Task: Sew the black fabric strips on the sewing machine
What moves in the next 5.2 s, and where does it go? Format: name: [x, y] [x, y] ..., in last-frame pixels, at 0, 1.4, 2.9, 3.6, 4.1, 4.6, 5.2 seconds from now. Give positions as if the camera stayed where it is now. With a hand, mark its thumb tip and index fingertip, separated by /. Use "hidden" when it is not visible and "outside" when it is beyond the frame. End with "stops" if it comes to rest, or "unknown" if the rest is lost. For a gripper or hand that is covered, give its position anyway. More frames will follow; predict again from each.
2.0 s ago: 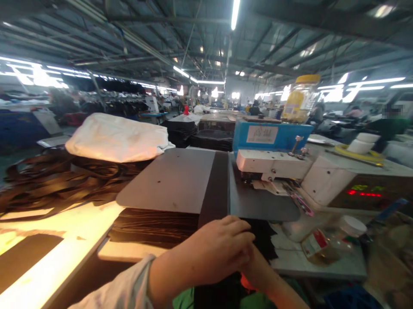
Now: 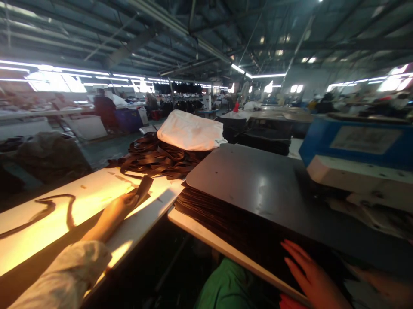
black fabric strip: [97, 225] [323, 265] [326, 255] [326, 248] [322, 239] [319, 232] [313, 224]
left hand: [139, 196]/[139, 199] [312, 212]/[314, 207] [312, 209]/[313, 201] stops
right hand: [289, 258]/[280, 244] [320, 199]/[322, 205] [316, 194]/[316, 198] stops

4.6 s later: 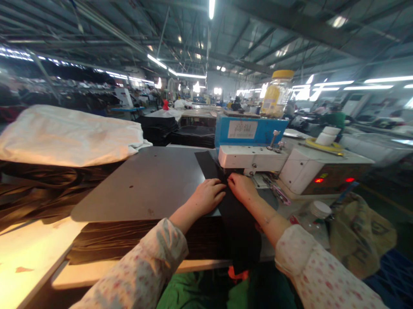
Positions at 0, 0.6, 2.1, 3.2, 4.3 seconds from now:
black fabric strip: [234, 209] [230, 204] [218, 175] [203, 157] [200, 181]
right hand: [229, 180]/[230, 182] [229, 180]/[229, 182] [229, 180]/[230, 182] [230, 182]/[228, 183] [233, 188]/[226, 189]

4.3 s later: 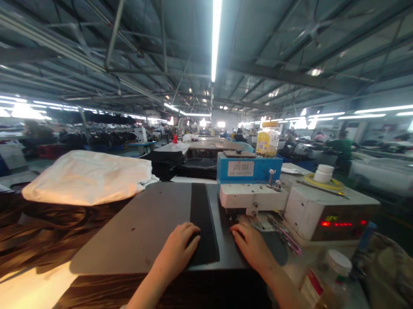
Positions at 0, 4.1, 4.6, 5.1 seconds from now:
black fabric strip: hidden outside outside [205, 251]

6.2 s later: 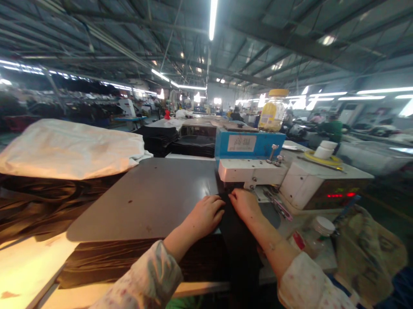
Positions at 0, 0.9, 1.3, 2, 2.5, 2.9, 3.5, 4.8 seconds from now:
black fabric strip: [239, 245] [241, 242] [239, 238] [238, 235] [236, 229] [234, 225] [232, 220] [228, 212]

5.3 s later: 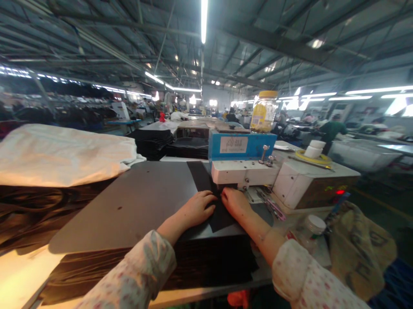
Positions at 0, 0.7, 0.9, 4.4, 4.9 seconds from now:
black fabric strip: [216, 197] [200, 174] [197, 171] hidden hidden
left hand: [215, 206]/[218, 200] [207, 196]/[213, 194] [205, 189]/[209, 187] unknown
right hand: [223, 195]/[223, 197] [223, 194]/[223, 197] [223, 195]/[222, 198] [226, 248]/[216, 237] unknown

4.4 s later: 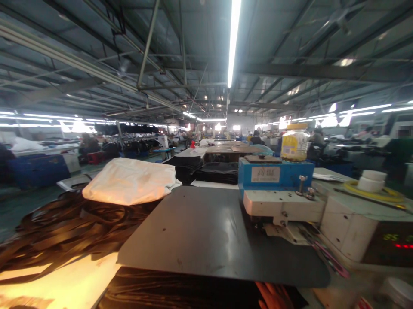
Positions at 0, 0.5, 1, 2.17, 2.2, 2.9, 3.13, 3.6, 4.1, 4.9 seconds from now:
black fabric strip: hidden hidden [242, 254] [280, 291] [279, 291] [280, 288] [280, 289] [277, 286] [275, 282] [270, 273]

